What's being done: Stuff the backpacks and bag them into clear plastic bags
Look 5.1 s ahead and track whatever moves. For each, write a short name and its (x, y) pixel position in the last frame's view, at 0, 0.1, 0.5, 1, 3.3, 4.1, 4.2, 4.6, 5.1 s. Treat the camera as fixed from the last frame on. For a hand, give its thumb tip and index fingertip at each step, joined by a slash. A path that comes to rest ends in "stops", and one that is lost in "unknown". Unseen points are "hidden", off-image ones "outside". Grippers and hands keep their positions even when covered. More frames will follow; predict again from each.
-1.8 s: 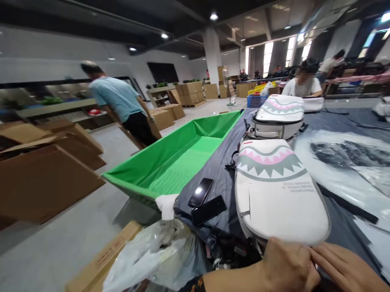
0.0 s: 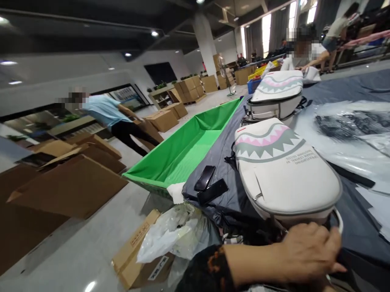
white shark-print backpack: (285, 172) (286, 174) (282, 173) (277, 173) (277, 167) (276, 170) (276, 170) (276, 170) (272, 171)
white tissue paper sheet: hidden hidden hidden hidden outside (307, 268) (293, 251) (278, 244) (303, 245)
left hand: (345, 261)/(329, 227) (312, 257)/(307, 234) (301, 239)/(299, 236) (294, 238)/(284, 236) (334, 257)/(333, 243) (281, 248)/(294, 248) (268, 235)/(276, 234) (253, 217)/(249, 213) (286, 239)/(287, 237)

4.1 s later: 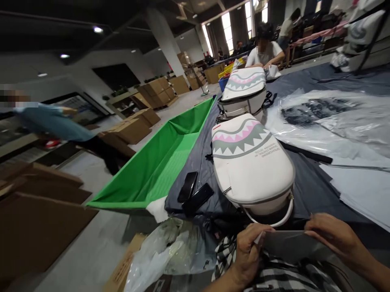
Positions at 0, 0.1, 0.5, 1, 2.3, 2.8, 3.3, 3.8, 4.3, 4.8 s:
white shark-print backpack: (252, 166) (252, 166) (252, 166) (250, 165) (255, 167) (249, 164) (250, 147) (249, 145) (241, 148) (240, 151)
white tissue paper sheet: (289, 246) (277, 234) (264, 232) (284, 226) (277, 218) (266, 212) (254, 164) (245, 150) (250, 169) (255, 189)
left hand: (267, 235)/(277, 231) (254, 227)/(261, 223) (239, 213)/(235, 211) (271, 225)/(271, 222) (261, 223)/(265, 221) (250, 214)/(250, 213) (243, 180)/(225, 168) (226, 165)/(220, 154) (231, 182)/(226, 177) (232, 201)/(239, 194)
right hand: (306, 226)/(307, 230) (296, 220)/(295, 222) (284, 214)/(282, 214) unknown

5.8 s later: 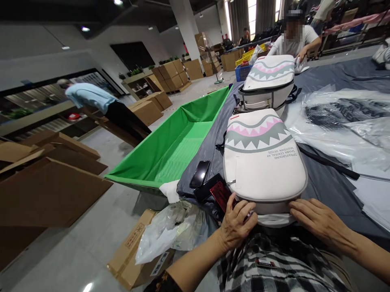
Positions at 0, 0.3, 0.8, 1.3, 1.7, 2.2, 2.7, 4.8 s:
white tissue paper sheet: (274, 219) (273, 222) (273, 224) (281, 224) (290, 219) (297, 207) (283, 217) (299, 208)
left hand: (251, 215)/(255, 216) (252, 220)/(255, 221) (259, 230)/(255, 229) (269, 234)/(268, 226) (282, 231)/(272, 235) (292, 228)/(282, 222) (264, 214)/(272, 210) (274, 213)/(284, 215)
right hand: (301, 211)/(290, 213) (291, 213)/(288, 213) (287, 214)/(290, 220) (301, 226)/(290, 225) (298, 216)/(300, 219) (311, 192)/(304, 201) (297, 216)/(296, 219) outside

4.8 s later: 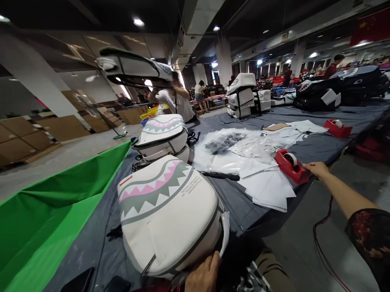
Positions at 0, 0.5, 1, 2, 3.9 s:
white shark-print backpack: (171, 215) (170, 218) (177, 212) (177, 213) (193, 205)
white tissue paper sheet: (225, 233) (223, 238) (227, 236) (227, 235) (134, 291)
left hand: (206, 263)/(216, 254) (214, 263)/(216, 266) (223, 268)/(218, 265) (221, 260)/(224, 255) unknown
right hand: (303, 157)/(306, 165) (307, 169)/(312, 178) (232, 260)/(235, 268) (219, 261)/(220, 259) (125, 251)/(131, 242)

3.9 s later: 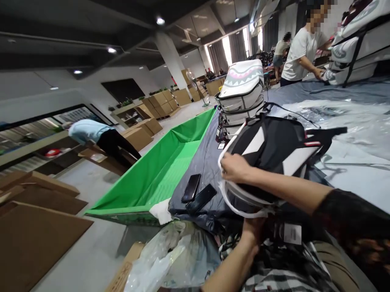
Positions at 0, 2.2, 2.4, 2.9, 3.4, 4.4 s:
white shark-print backpack: (271, 162) (251, 154) (251, 154) (251, 154) (251, 154) (246, 154)
small white tissue paper piece: hidden (319, 214) (299, 219) (294, 219) (279, 213) (253, 203)

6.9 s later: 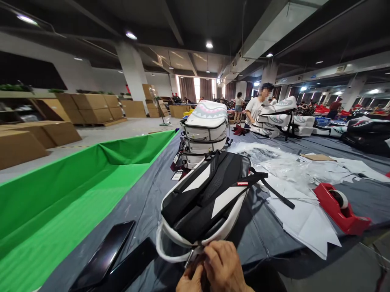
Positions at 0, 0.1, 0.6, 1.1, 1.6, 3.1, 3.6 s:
white shark-print backpack: (207, 199) (206, 198) (209, 197) (206, 198) (219, 190) hidden hidden
small white tissue paper piece: (196, 255) (195, 257) (194, 258) (193, 260) (207, 257) hidden hidden
right hand: (207, 259)/(202, 252) (210, 250)/(205, 248) (200, 261)/(200, 265) (206, 253)/(205, 263) (210, 251)/(210, 255) (358, 214)/(356, 216) (351, 206)/(356, 216)

